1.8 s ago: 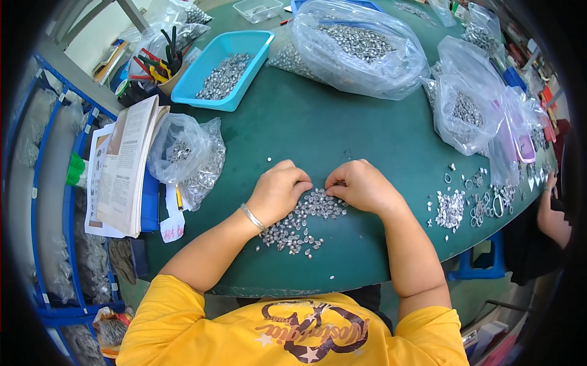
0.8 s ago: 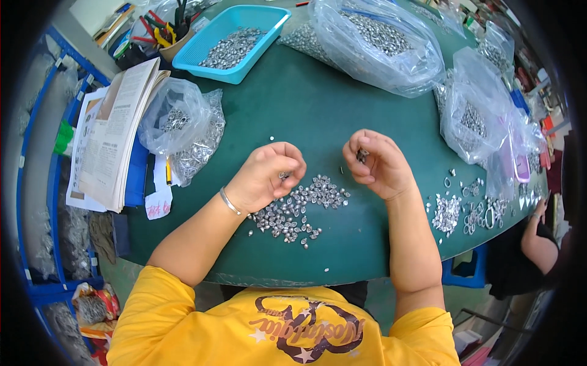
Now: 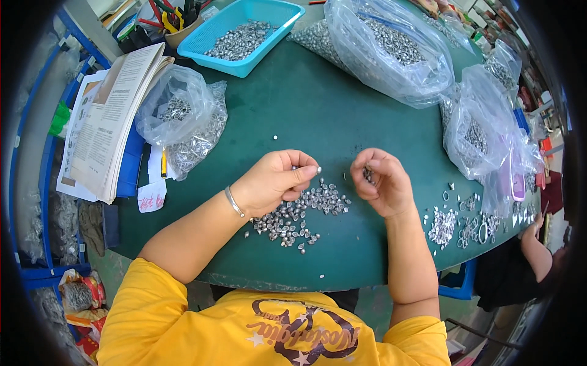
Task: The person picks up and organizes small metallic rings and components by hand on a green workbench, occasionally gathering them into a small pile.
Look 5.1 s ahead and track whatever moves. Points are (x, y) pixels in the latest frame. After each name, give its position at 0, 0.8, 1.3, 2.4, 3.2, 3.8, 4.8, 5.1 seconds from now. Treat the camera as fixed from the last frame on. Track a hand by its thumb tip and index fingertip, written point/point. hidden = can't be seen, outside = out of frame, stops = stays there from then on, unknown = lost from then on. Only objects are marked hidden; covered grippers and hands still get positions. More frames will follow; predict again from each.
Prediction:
left hand: (315, 168)/(317, 170) (304, 172)/(308, 171) (319, 191)/(320, 188) (310, 187)/(312, 182) (310, 168)/(318, 171) (304, 189)/(303, 183) (295, 189)/(295, 183) (311, 178)/(310, 180)
right hand: (368, 162)/(360, 162) (344, 183)/(342, 179) (364, 177)/(360, 177) (334, 189)/(335, 186) (339, 178)/(339, 177) (335, 188)/(334, 186) (340, 185)/(341, 185) (334, 199)/(333, 195)

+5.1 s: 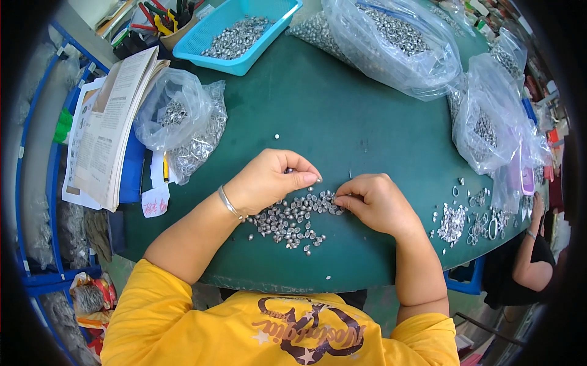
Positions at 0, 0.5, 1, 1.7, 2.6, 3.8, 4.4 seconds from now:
handful of small silver pieces: (289, 170) (291, 173) (292, 176) (290, 184) (292, 181) hidden hidden
left hand: (315, 177)/(315, 180) (303, 168)/(308, 170) (320, 185)/(319, 184) (308, 164)/(317, 163) (307, 161)/(313, 164) (300, 161)/(302, 166) (298, 203)/(310, 187)
right hand: (340, 199)/(340, 194) (339, 193)/(335, 190) (364, 166)/(363, 176) (366, 170)/(361, 180) (371, 173)/(365, 179) (357, 162)/(353, 169) (292, 163)/(274, 170)

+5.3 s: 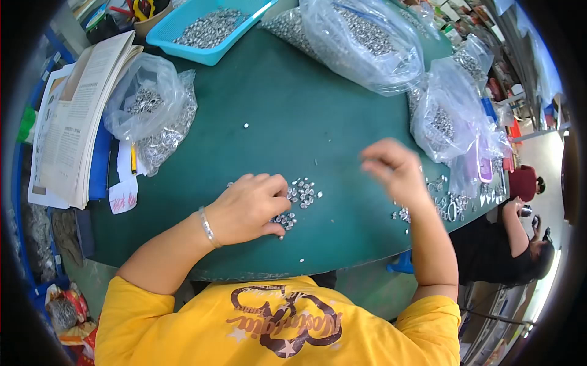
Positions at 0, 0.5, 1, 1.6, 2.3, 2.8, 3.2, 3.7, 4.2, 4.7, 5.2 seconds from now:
left hand: (282, 229)/(283, 212) (277, 196)/(282, 188) (273, 196)/(277, 188) (275, 186)/(282, 184) (302, 188)/(307, 188) (309, 184)/(311, 185) (298, 183)/(299, 179) (309, 190)/(308, 190) (303, 178)/(307, 179) (294, 174)/(299, 170) (298, 172)/(298, 172)
right hand: (367, 167)/(366, 156) (336, 199)/(333, 197) (419, 205)/(418, 203) (322, 186)/(316, 182) (343, 184)/(338, 182) (346, 185)/(341, 181) (344, 184)/(340, 180) (323, 187)/(320, 183) (332, 192)/(333, 187) (333, 196)/(332, 194) (316, 203)/(315, 195)

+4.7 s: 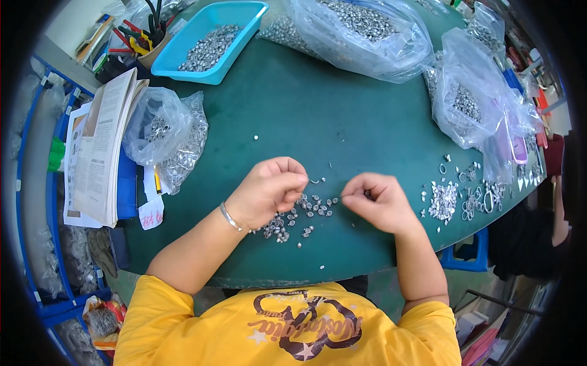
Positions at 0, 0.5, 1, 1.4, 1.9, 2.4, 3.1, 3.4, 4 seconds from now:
left hand: (302, 180)/(308, 176) (307, 178)/(308, 178) (314, 200)/(320, 194) (309, 189)/(313, 184) (279, 161)/(283, 159) (298, 197)/(300, 191) (290, 202)/(288, 196) (263, 169)/(267, 168) (270, 178)/(274, 165)
right hand: (349, 198)/(348, 196) (333, 207)/(332, 199) (334, 211)/(334, 206) (363, 194)/(358, 197) (352, 197)/(347, 199) (315, 195)/(314, 192) (309, 196)/(308, 192) (306, 203)/(304, 199) (307, 202)/(307, 199)

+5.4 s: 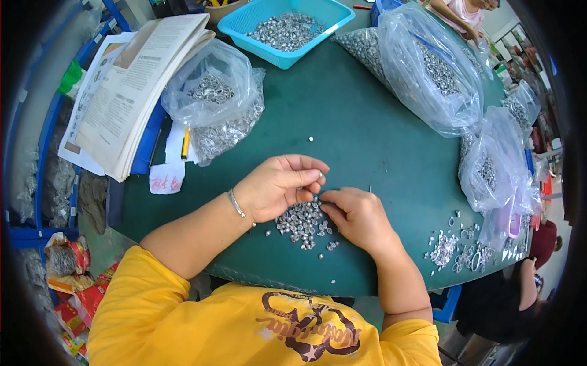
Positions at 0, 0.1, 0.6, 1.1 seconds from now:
left hand: (314, 171)/(325, 168) (314, 174)/(324, 173) (310, 173)/(319, 172) (303, 199)/(306, 193)

